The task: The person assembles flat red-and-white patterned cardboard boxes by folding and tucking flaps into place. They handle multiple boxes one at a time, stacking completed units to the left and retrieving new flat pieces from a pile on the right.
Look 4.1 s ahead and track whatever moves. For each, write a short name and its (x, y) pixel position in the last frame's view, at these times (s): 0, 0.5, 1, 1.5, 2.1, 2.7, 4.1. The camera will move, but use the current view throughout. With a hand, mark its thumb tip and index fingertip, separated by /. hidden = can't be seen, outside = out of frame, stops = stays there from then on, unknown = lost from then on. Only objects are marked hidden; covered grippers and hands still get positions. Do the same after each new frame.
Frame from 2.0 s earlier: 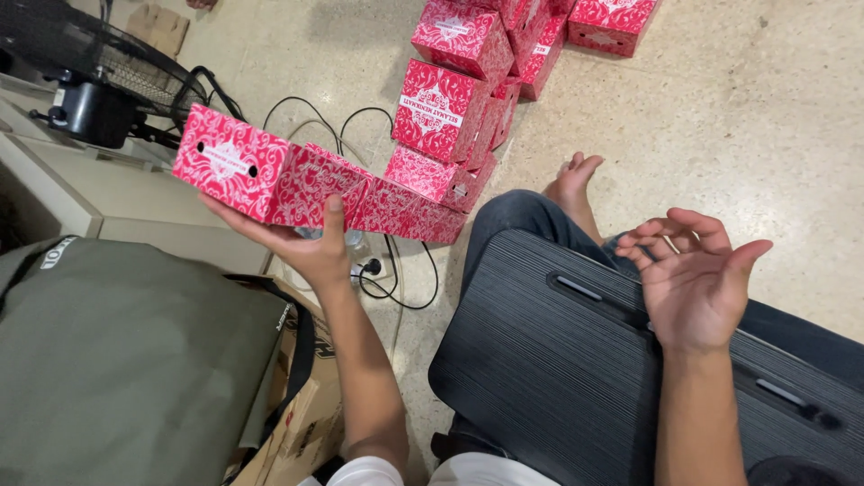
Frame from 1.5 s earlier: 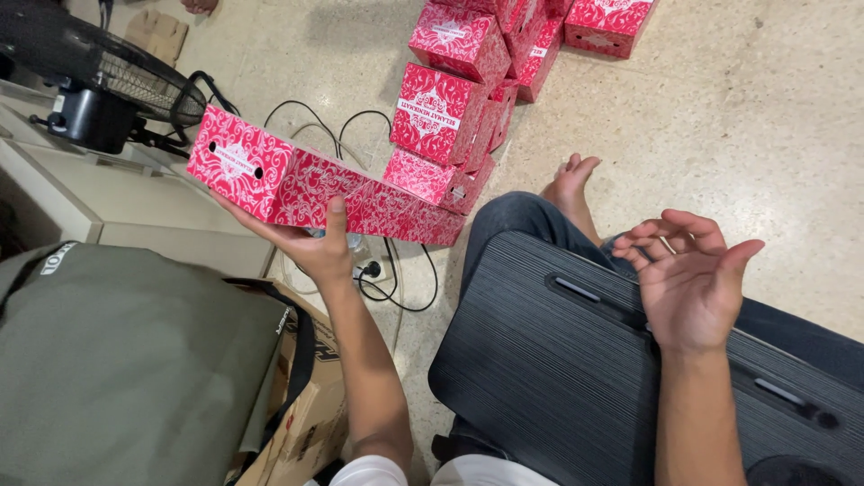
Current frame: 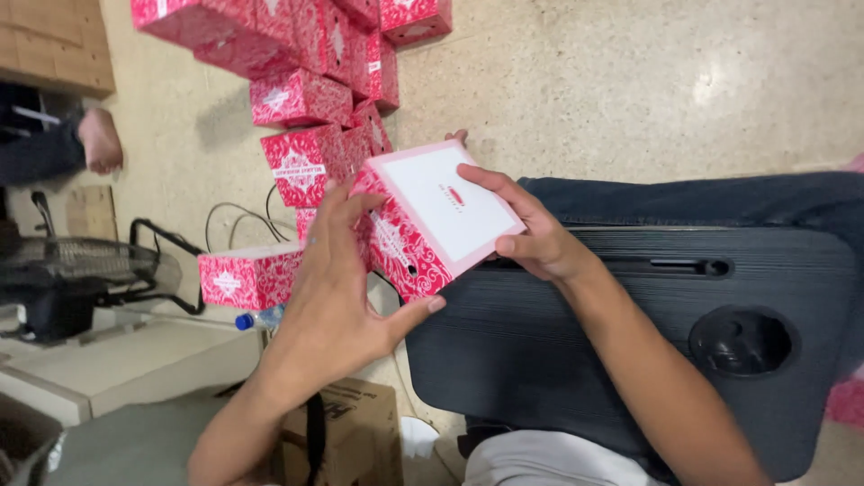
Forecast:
assembled red-and-white patterned box: (435, 216) (267, 193) (300, 206) (299, 214) (301, 219) (304, 223) (298, 225)
left hand: (441, 302)/(378, 198) (294, 194)/(225, 163) (308, 201)/(252, 178) (309, 219)/(250, 187) (316, 227)/(250, 200) (312, 233)/(249, 201) (189, 338)/(76, 318)
right hand: (500, 246)/(461, 172) (491, 205)/(468, 146) (490, 198)/(466, 151) (490, 195)/(461, 163) (489, 199)/(458, 171) (486, 201)/(456, 175) (479, 212)/(453, 187)

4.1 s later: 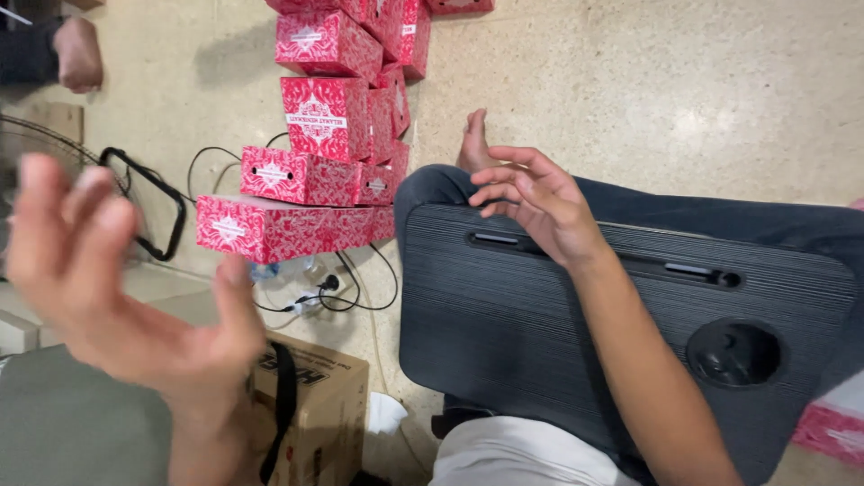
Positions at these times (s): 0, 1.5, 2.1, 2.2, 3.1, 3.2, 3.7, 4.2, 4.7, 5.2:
flat red-and-white patterned box blank: hidden outside outside outside outside outside (756, 410) (721, 288) (696, 221) (602, 215)
left hand: (224, 252)/(112, 201) (672, 305)/(677, 285) (672, 321)/(673, 289) (670, 321)/(671, 290) (649, 314)/(662, 291) (651, 314)/(664, 293) (637, 330)/(656, 286) (612, 336)/(633, 250) (511, 293)/(578, 195) (557, 255)/(571, 199)
right hand: (516, 182)/(489, 155) (794, 383)/(862, 352) (806, 395)/(833, 361) (847, 398)/(857, 378) outside outside outside outside (763, 299)/(792, 256) (660, 301)/(722, 269)

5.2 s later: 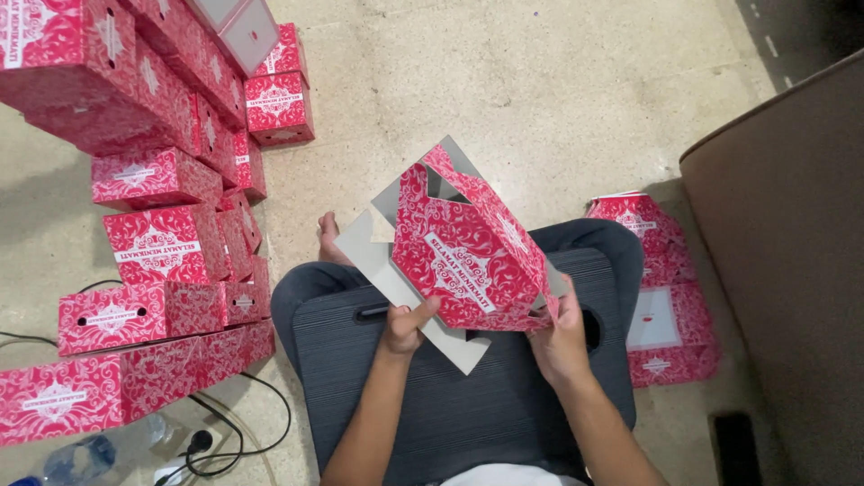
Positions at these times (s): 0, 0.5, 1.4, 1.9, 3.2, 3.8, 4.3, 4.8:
flat red-and-white patterned box blank: (456, 257) (485, 277) (466, 332) (431, 341) (447, 405) (443, 392) stops
left hand: (437, 297)/(431, 252) (465, 310)/(469, 283) (390, 373)/(357, 311) (444, 380)/(380, 309) (491, 448)/(452, 375) (488, 444)/(448, 365) stops
right hand: (518, 303)/(541, 269) (586, 276)/(568, 264) (565, 319)/(585, 281) (487, 343)/(482, 312) (488, 466)/(504, 426) (494, 427)/(501, 410) (521, 380)/(532, 361) (497, 430)/(526, 368)

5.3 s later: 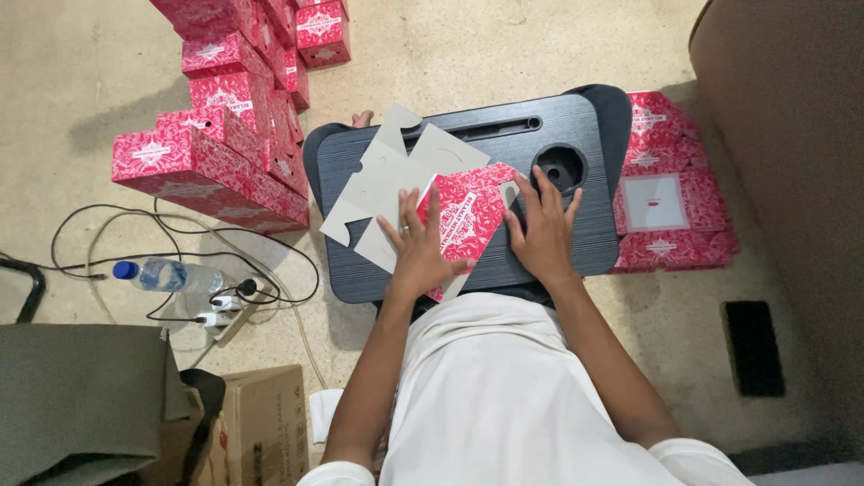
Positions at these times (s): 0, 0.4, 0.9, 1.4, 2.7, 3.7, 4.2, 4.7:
left hand: (481, 264)/(435, 186) (458, 228)/(425, 187) (455, 228)/(432, 192) (445, 224)/(424, 190) (380, 207)/(379, 196) (367, 214)/(368, 200) (365, 213)/(358, 197) (362, 218)/(364, 208)
right hand: (507, 212)/(514, 175) (505, 213)/(513, 176) (505, 213)/(512, 180) (505, 215)/(511, 181) (434, 243)/(452, 177) (439, 243)/(439, 193) (438, 259)/(437, 203) (439, 264)/(438, 207)

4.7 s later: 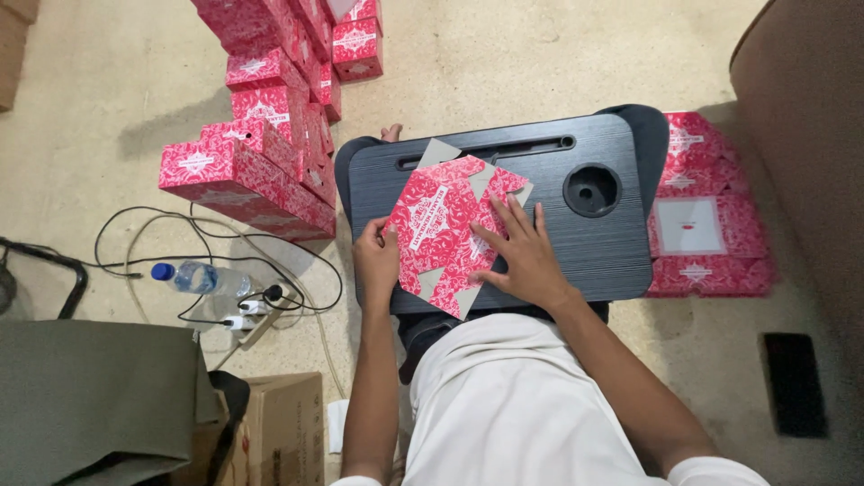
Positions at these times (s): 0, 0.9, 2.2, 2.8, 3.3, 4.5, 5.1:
flat red-and-white patterned box blank: (450, 224) (451, 226) (453, 225) (452, 227) (454, 227) (452, 231) (477, 232)
left hand: (393, 231)/(395, 222) (393, 229)/(392, 217) (395, 229)/(394, 217) (395, 230)/(393, 218) (395, 230)/(394, 218) (409, 237)/(396, 216) (458, 274)/(437, 215)
right hand: (468, 281)/(470, 225) (484, 248)/(471, 229) (502, 234)/(478, 228) (500, 238)/(478, 226) (474, 280)/(478, 227) (472, 285)/(473, 236) (493, 276)/(491, 295)

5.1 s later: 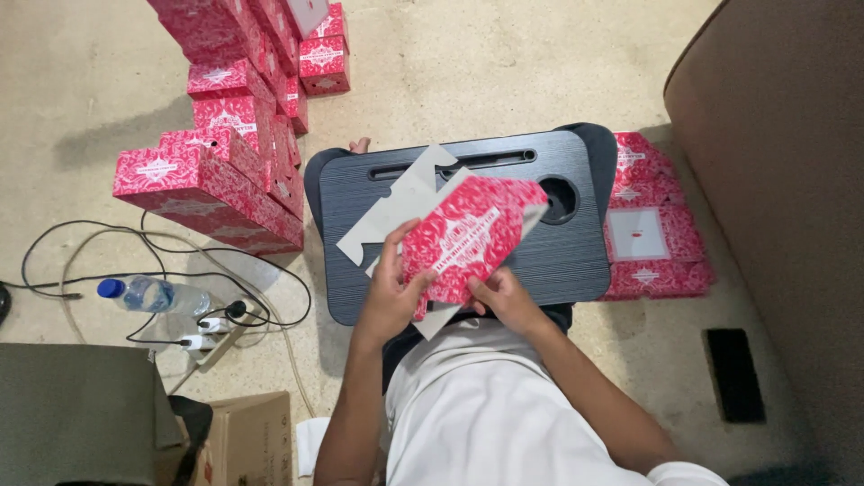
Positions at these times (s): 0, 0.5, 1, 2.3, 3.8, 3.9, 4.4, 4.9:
flat red-and-white patterned box blank: (452, 236) (471, 240) (497, 194) (474, 256) (457, 243) (462, 242) (519, 210) (505, 208)
left hand: (436, 276)/(414, 218) (439, 264)/(426, 235) (466, 286)/(463, 286) (528, 323)/(530, 313) (469, 295)/(469, 287) (470, 293)/(465, 273) (413, 256)/(401, 249) (488, 273)/(491, 272)
right hand: (467, 279)/(466, 298) (456, 296)/(469, 302) (480, 236)/(481, 259) (561, 222)/(520, 231) (497, 268)/(494, 217) (497, 256)/(486, 238) (546, 227)/(550, 249) (489, 263)/(503, 277)

